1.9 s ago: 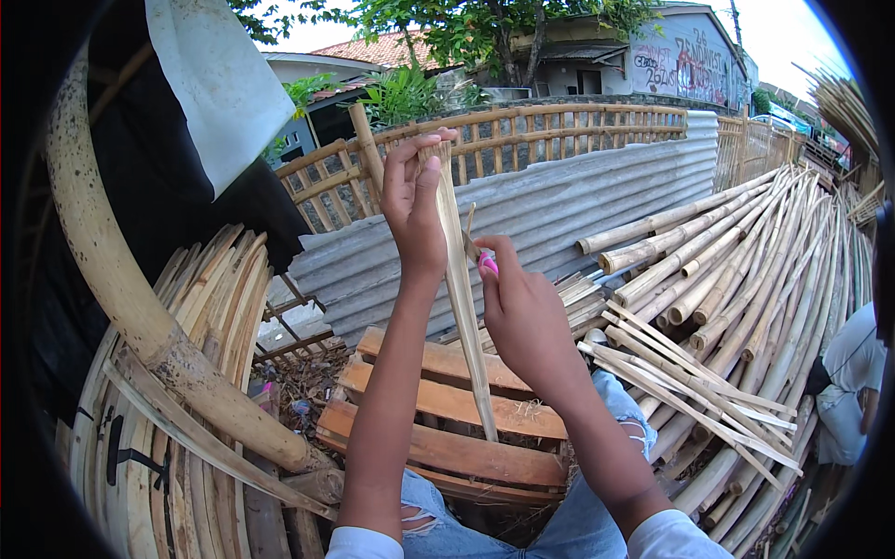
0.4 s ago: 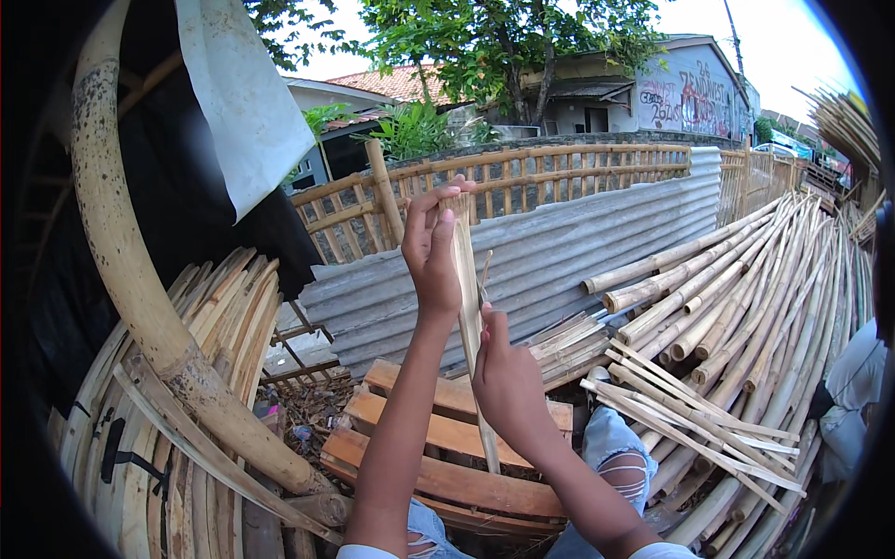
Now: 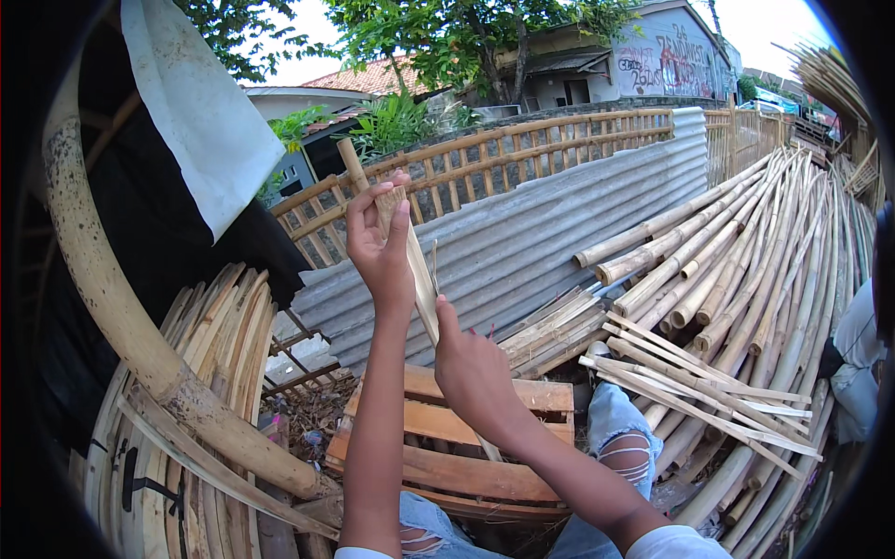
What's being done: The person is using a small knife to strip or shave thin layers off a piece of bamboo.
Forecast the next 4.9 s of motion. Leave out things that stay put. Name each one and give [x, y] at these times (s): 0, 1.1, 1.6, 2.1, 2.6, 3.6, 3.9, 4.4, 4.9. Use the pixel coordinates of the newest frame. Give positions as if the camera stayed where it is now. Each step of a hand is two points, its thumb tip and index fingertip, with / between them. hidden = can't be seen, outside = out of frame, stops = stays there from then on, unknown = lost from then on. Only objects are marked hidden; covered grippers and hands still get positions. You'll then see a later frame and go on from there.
flat split bamboo strip: [428, 310] [458, 320] [451, 324] [435, 320] [432, 315] [439, 323] [451, 326] [443, 324] [438, 327]
small knife with pink handle: [439, 295] [474, 328] [456, 236] [441, 259] [437, 252] [455, 276] [469, 265] [451, 261] [463, 334]
left hand: [408, 205]/[392, 186] [436, 193]/[423, 179] [406, 206]/[416, 181] [390, 201]/[392, 190] [393, 201]/[399, 189] [403, 189]/[410, 180] [412, 193]/[422, 183] [397, 198]/[406, 186] [395, 199]/[402, 187]
right hand: [450, 345]/[449, 300] [483, 370]/[481, 332] [460, 248]/[465, 238] [447, 274]/[449, 266] [441, 267]/[444, 261] [461, 269]/[462, 268] [470, 268]/[470, 262] [454, 290]/[458, 281] [464, 337]/[466, 326]

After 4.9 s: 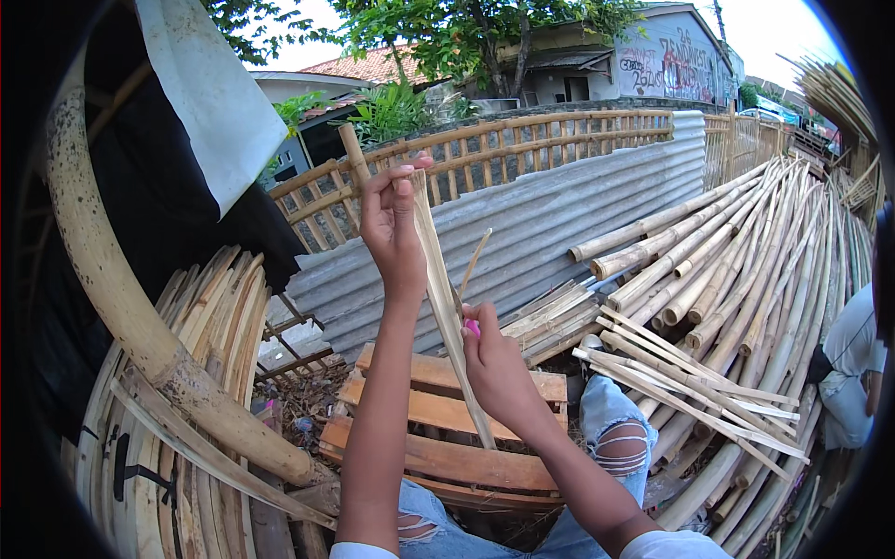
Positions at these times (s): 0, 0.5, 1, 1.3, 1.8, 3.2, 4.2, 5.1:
flat split bamboo strip: [445, 310] [439, 312] [450, 308] [449, 304] [446, 315] [448, 306] [439, 313] [410, 290]
small knife with pink handle: [467, 319] [458, 317] [469, 313] [465, 276] [478, 367] [463, 314] [456, 329] [426, 286]
left hand: [407, 180]/[414, 169] [398, 175]/[402, 166] [416, 170]/[421, 159] [419, 171]/[423, 159] [416, 175]/[420, 164] [428, 229]/[428, 223] [411, 229]/[415, 221] [385, 237]/[392, 225]
right hand: [469, 321]/[470, 311] [463, 322]/[463, 308] [470, 315]/[474, 302] [469, 305]/[473, 290] [475, 366]/[478, 348] [461, 319]/[465, 307] [454, 332]/[456, 319] [429, 304]/[433, 290]

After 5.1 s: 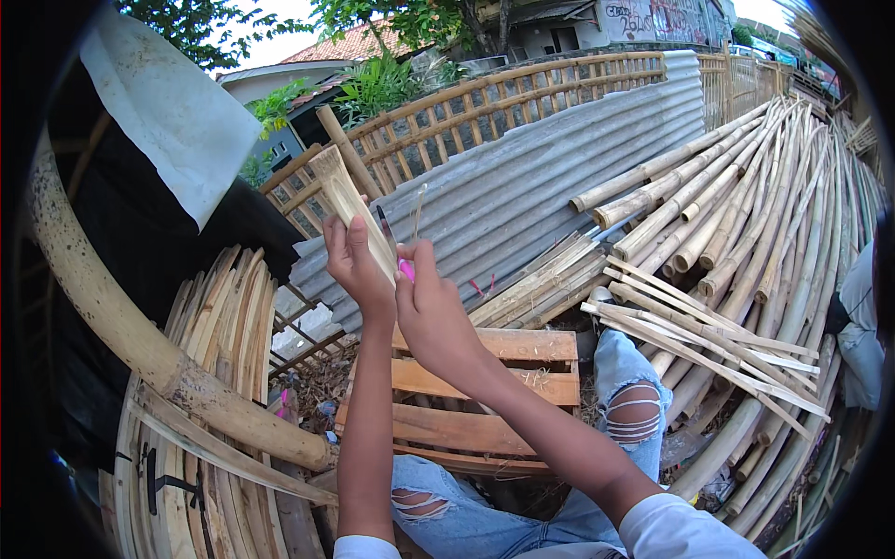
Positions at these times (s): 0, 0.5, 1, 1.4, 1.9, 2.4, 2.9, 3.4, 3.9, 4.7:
flat split bamboo strip: [387, 266] [414, 286] [424, 279] [417, 285] [421, 283] [432, 280] [420, 283] [419, 285] [423, 287] [405, 293]
small knife with pink handle: [400, 260] [440, 236] [418, 202] [454, 323] [451, 318] [466, 323] [451, 289] [461, 341] [461, 339] [489, 366]
left hand: [353, 216]/[361, 202] [369, 211]/[369, 200] [392, 205]/[372, 190] [384, 211]/[357, 201] [393, 229]/[398, 232] [406, 222]/[411, 224] [394, 225]/[401, 226] [391, 230]/[398, 228] [382, 226]/[392, 227] [359, 233]/[372, 229]
right hand: [405, 278]/[409, 263] [439, 249]/[443, 234] [424, 207]/[428, 194] [454, 330]/[455, 317] [455, 335]/[458, 321] [471, 342]/[473, 328] [455, 321]/[457, 303] [468, 358]/[469, 341] [468, 356]/[468, 340] [490, 376]/[495, 365]

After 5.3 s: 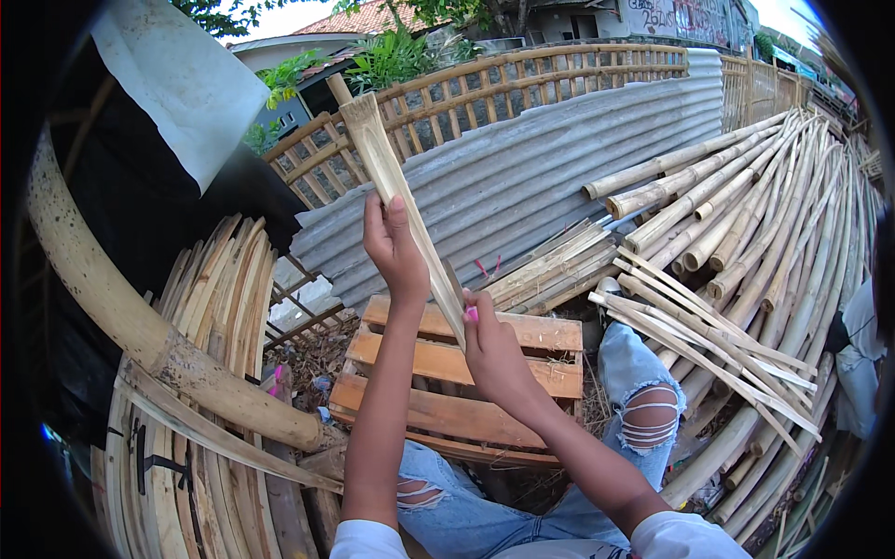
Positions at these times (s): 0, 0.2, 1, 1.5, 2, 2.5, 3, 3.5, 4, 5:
flat split bamboo strip: [429, 259] [429, 257] [443, 251] stops
small knife with pink handle: [466, 305] [454, 283] [468, 237] [456, 162] [455, 169] [454, 156] [466, 192] [467, 189] [460, 196] [474, 261]
left hand: [391, 198]/[404, 199] [393, 197]/[407, 190] [392, 140]/[377, 91] [396, 136]/[387, 89] [401, 138]/[395, 89] [395, 141]/[387, 92] [408, 145]/[396, 91] [404, 144]/[391, 94] [405, 140]/[391, 92] [396, 138]/[380, 89]
right hand: [466, 316]/[466, 296] [457, 303]/[459, 283] [473, 240]/[471, 222] [460, 168]/[459, 161] [461, 174]/[460, 165] [456, 173]/[448, 170] [468, 188]/[462, 179] [467, 179]/[460, 171] [462, 194]/[457, 184] [477, 292]/[476, 277]

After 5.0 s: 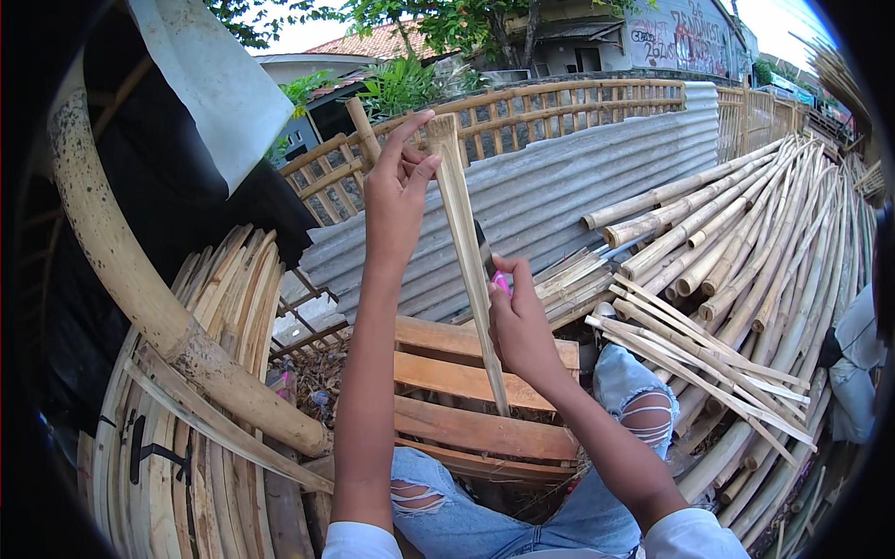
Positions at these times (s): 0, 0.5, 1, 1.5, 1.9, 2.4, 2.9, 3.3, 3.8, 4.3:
flat split bamboo strip: [471, 266] [480, 262] [478, 260] [454, 266] [445, 266] [446, 264] [453, 262] [460, 263] stops
small knife with pink handle: [495, 274] [494, 193] [488, 194] [489, 316] [462, 242] [473, 287] [472, 247] [479, 241] [487, 267] [495, 308]
left hand: [438, 159]/[428, 114] [459, 154]/[440, 116] [469, 150]/[445, 120] [435, 153]/[410, 128] [423, 158]/[399, 133] [423, 157]/[400, 130] [429, 156]/[402, 132] [431, 157]/[426, 155] [444, 154]/[436, 158] [435, 164]/[429, 162]
right hand: [496, 301]/[495, 289] [490, 212]/[490, 198] [488, 214]/[490, 196] [488, 324]/[490, 309] [462, 265]/[463, 249] [474, 307]/[473, 294] [468, 273]/[470, 254] [475, 266]/[472, 247] [481, 277]/[485, 255] [489, 308]/[490, 289]

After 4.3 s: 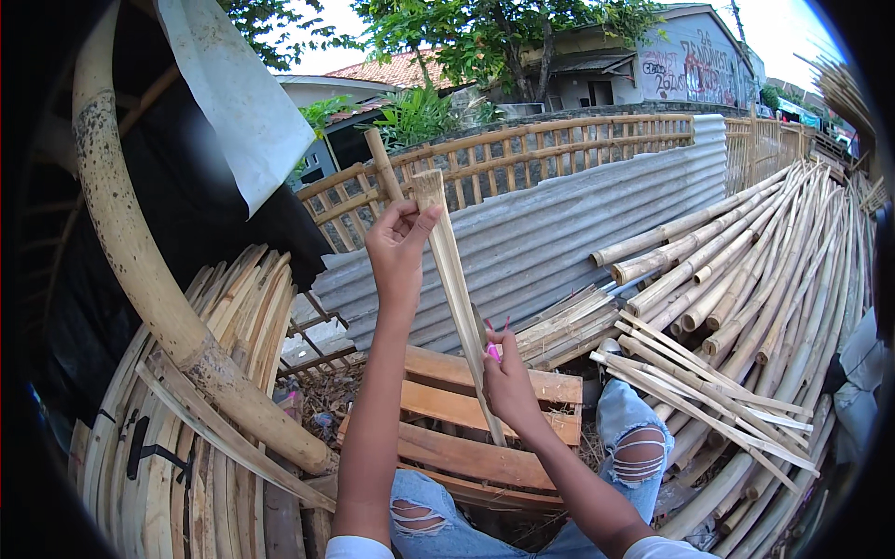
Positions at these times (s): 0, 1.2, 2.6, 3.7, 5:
small knife with pink handle: [489, 345] [473, 214] [492, 330] [491, 283] [492, 271]
left hand: [434, 209]/[429, 207] [451, 198]/[439, 210] [449, 199]/[439, 210] [454, 207]/[448, 216] [468, 197]/[454, 215]
right hand: [483, 345]/[485, 327] [472, 239]/[472, 220] [487, 343]/[490, 323] [481, 313]/[484, 291] [492, 270]/[493, 258]

